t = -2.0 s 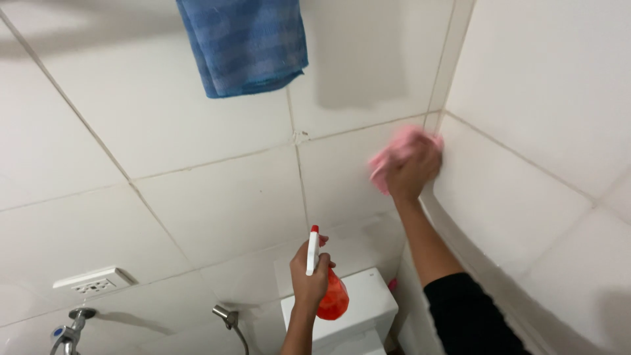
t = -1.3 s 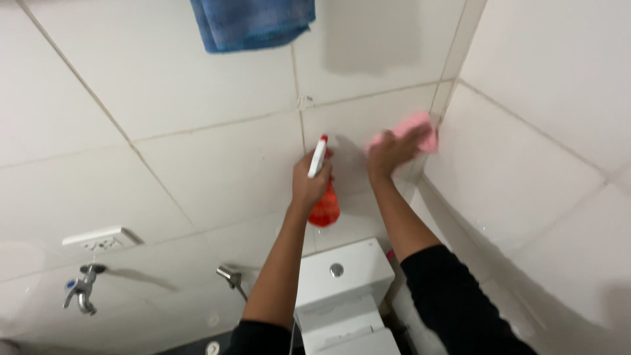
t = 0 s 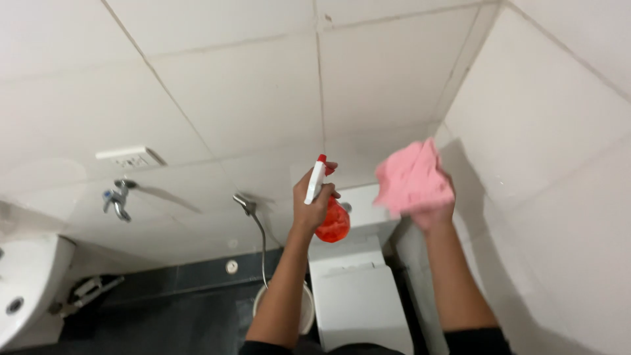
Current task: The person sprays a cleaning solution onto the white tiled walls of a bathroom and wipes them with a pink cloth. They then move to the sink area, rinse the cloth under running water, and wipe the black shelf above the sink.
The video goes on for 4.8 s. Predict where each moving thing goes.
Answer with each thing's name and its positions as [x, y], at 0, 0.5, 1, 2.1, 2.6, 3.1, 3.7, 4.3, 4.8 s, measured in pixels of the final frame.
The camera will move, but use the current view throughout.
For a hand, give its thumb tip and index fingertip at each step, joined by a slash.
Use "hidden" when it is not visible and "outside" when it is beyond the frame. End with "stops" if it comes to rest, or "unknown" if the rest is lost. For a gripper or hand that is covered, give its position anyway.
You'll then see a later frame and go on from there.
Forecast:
red spray bottle with white trigger head: [329, 207] [307, 288] [213, 298] [257, 185] [217, 181] [172, 159] [171, 129] [168, 143] [152, 153]
pink cleaning cloth: [414, 179] [365, 239] [289, 258] [312, 230] [327, 139] [294, 16] [192, 46] [230, 41] [210, 103]
left hand: [330, 188]/[333, 168] [304, 252]/[303, 235] [210, 266]/[213, 251] [263, 143]/[268, 145] [216, 150]/[223, 151] [165, 122]/[176, 117] [161, 92]/[175, 90] [153, 102]/[170, 102] [137, 119]/[152, 115]
right hand: [439, 167]/[422, 148] [400, 219]/[365, 206] [314, 240]/[290, 220] [331, 210]/[322, 190] [333, 131]/[339, 121] [271, 27]/outside [188, 57]/[203, 24] [190, 52]/[196, 21] [193, 112]/[185, 89]

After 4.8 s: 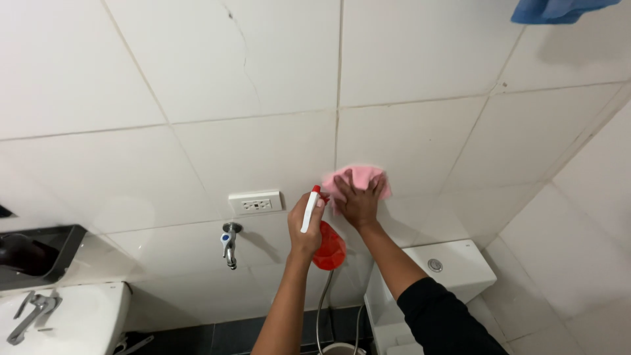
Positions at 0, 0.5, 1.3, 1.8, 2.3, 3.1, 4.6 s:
red spray bottle with white trigger head: [324, 236] [327, 243] [338, 237] [328, 236] [322, 237] [349, 245] [253, 329]
pink cleaning cloth: [356, 184] [386, 186] [377, 148] [437, 143] [374, 141] [411, 175] outside
left hand: [318, 203]/[322, 198] [322, 204]/[326, 200] [329, 205]/[332, 198] [318, 204]/[321, 195] [312, 207]/[315, 199] [341, 205]/[344, 200] [256, 303]/[254, 274]
right hand: [334, 192]/[335, 171] [362, 192]/[369, 173] [353, 165]/[365, 134] [450, 121]/[483, 110] [351, 150]/[365, 125] [409, 182]/[433, 179] [289, 334]/[269, 325]

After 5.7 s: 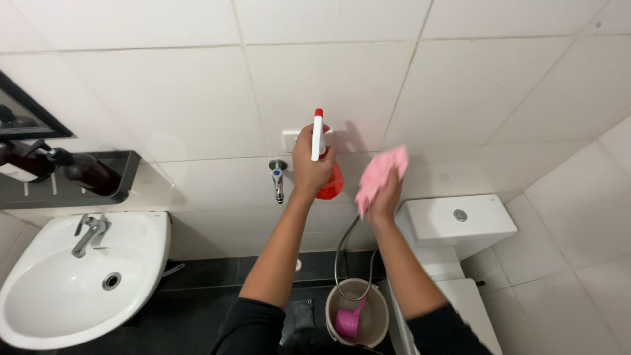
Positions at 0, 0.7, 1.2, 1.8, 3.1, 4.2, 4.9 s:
red spray bottle with white trigger head: [327, 168] [216, 185] [205, 183] [216, 189] [225, 212] [204, 213] [197, 218]
pink cleaning cloth: [381, 178] [239, 75] [284, 71] [320, 119] [264, 153] [236, 128] [249, 199]
left hand: [331, 147]/[322, 128] [220, 164]/[212, 139] [209, 163]/[199, 132] [220, 171]/[213, 142] [234, 197]/[231, 168] [207, 197]/[206, 166] [198, 200]/[198, 174]
right hand: [390, 167]/[385, 159] [220, 93]/[221, 59] [207, 85]/[200, 54] [299, 120]/[315, 101] [257, 157]/[259, 157] [214, 144]/[228, 115] [258, 189]/[257, 193]

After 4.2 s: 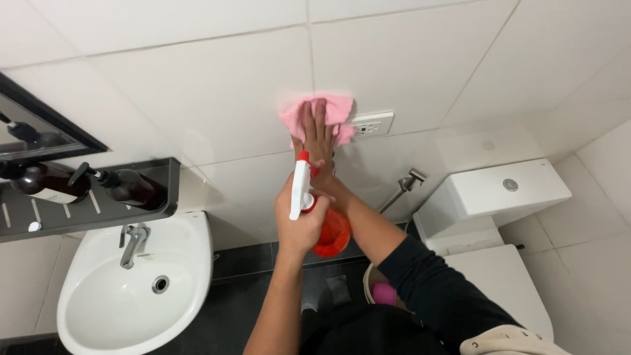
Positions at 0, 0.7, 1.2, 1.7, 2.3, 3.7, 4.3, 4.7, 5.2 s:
red spray bottle with white trigger head: [322, 216] [314, 221] [309, 229] [304, 233] [366, 237] [287, 180] [288, 201] [275, 196] [267, 212]
pink cleaning cloth: [317, 117] [326, 189] [380, 99] [349, 73] [490, 51] [346, 173] [345, 164] [342, 127] [324, 46]
left hand: [323, 199]/[317, 167] [312, 203]/[307, 175] [308, 203]/[302, 181] [301, 207]/[297, 183] [360, 210]/[351, 190] [286, 148]/[287, 141] [288, 171]/[289, 166] [267, 176]/[267, 168] [260, 190]/[258, 177]
right hand: [294, 136]/[309, 103] [338, 179]/[330, 181] [384, 108]/[393, 83] [334, 86]/[353, 54] [483, 52]/[503, 39] [346, 171]/[353, 152] [344, 164]/[352, 147] [336, 129]/[354, 111] [279, 60]/[306, 26]

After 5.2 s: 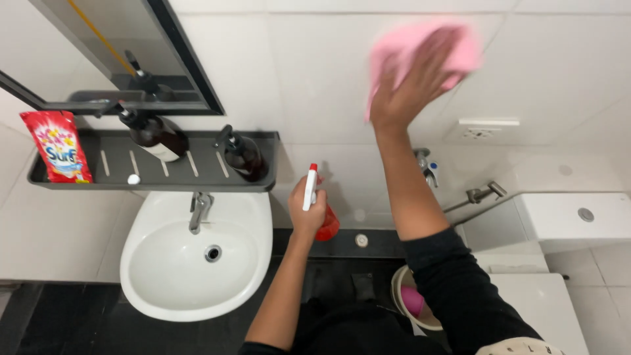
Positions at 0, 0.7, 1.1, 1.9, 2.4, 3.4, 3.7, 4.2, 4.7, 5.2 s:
red spray bottle with white trigger head: [323, 212] [317, 208] [330, 220] [347, 229] [354, 230] [373, 196] [353, 142] [290, 74] [280, 70] [277, 77]
pink cleaning cloth: [422, 59] [315, 125] [378, 123] [442, 82] [445, 97] [338, 141] [323, 69] [202, 49] [195, 16] [186, 46]
left hand: [320, 189]/[320, 176] [312, 189]/[314, 177] [326, 197]/[326, 182] [338, 208]/[338, 188] [345, 209]/[343, 188] [361, 169]/[354, 140] [373, 96]/[343, 65] [221, 50]/[219, 30] [229, 51]/[224, 6] [213, 66]/[171, 17]
right hand: [370, 67]/[409, 38] [313, 132]/[299, 112] [392, 108]/[434, 97] [406, 84]/[446, 58] [395, 81]/[436, 61] [379, 219]/[390, 156] [334, 184]/[362, 109] [263, 33]/outside [243, 38]/outside [235, 29]/outside

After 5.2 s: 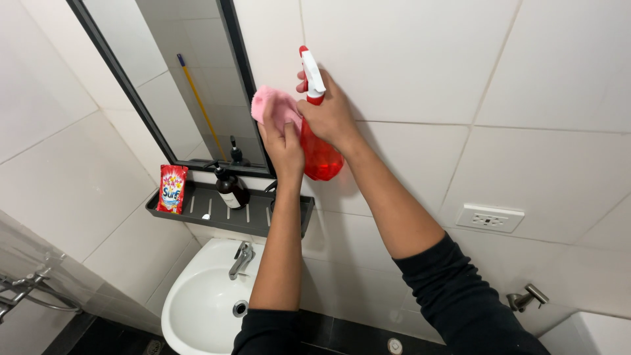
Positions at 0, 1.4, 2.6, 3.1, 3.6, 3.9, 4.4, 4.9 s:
red spray bottle with white trigger head: [319, 128] [358, 170] [360, 165] [334, 222] [343, 221] [348, 225] [368, 264] [299, 314]
pink cleaning cloth: [276, 110] [225, 11] [253, 70] [292, 208] [274, 156] [263, 127] [340, 232] [280, 295]
left hand: [287, 121]/[273, 97] [246, 26]/outside [268, 74]/[244, 53] [270, 204]/[271, 191] [294, 157]/[271, 149] [281, 137]/[257, 127] [329, 234]/[321, 218] [272, 299]/[268, 288]
right hand: [301, 102]/[301, 79] [351, 155]/[344, 117] [356, 146]/[350, 121] [316, 196]/[315, 186] [330, 197]/[329, 182] [336, 204]/[336, 188] [358, 249]/[355, 233] [290, 305]/[290, 281]

